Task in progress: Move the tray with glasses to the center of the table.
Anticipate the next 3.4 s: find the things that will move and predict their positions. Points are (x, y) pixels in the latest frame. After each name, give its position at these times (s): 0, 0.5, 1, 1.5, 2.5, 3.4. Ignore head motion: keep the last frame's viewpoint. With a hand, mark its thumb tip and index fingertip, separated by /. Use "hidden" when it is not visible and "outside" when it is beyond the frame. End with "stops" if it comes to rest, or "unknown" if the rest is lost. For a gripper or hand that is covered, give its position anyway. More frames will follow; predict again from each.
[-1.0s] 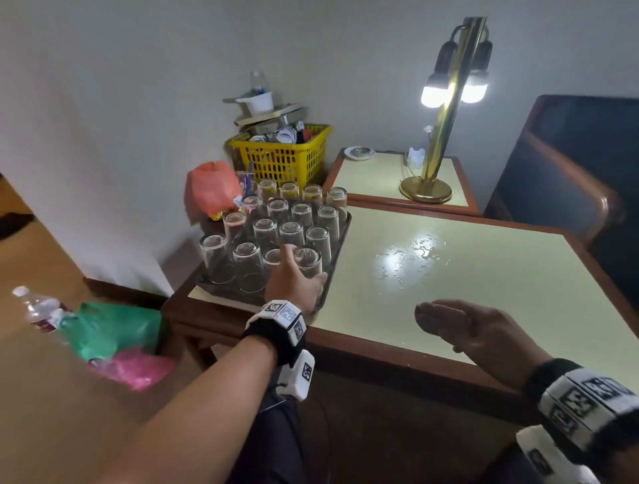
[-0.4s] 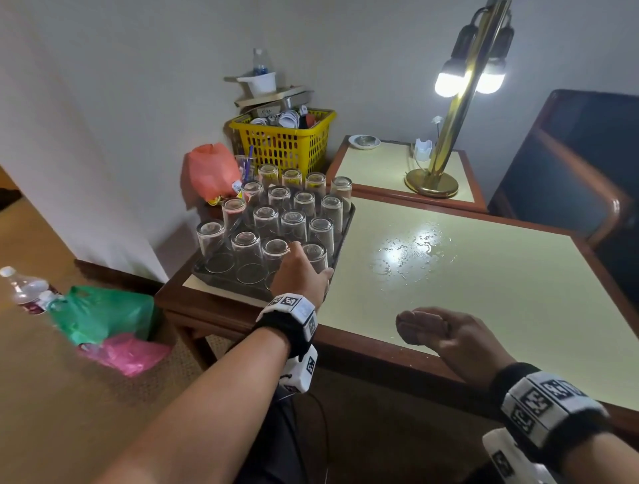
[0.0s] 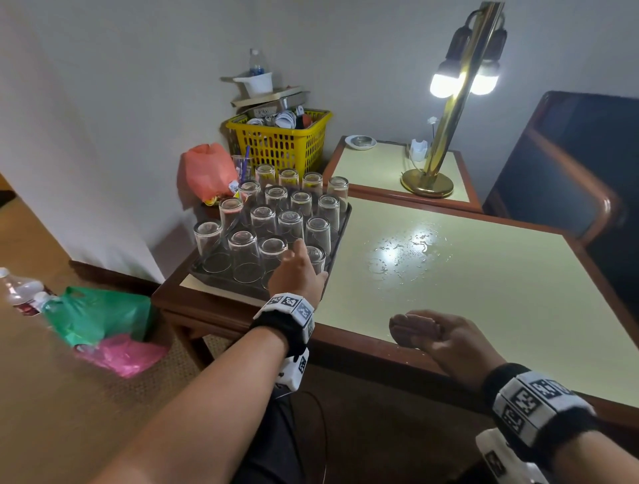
clear drinking glass: (313, 265) (306, 271) (306, 271) (306, 271) (457, 243) (477, 203)
dark tray with upturned glasses: (274, 239) (274, 239) (272, 244) (276, 245) (373, 253) (404, 246)
small brownish cloth: (406, 333) (396, 344) (330, 316) (329, 321) (438, 336) (513, 300)
left hand: (326, 272)/(302, 249) (320, 244)/(291, 238) (182, 255)/(178, 262) (192, 270)/(191, 270) (378, 329)/(373, 336) (319, 236)/(314, 245)

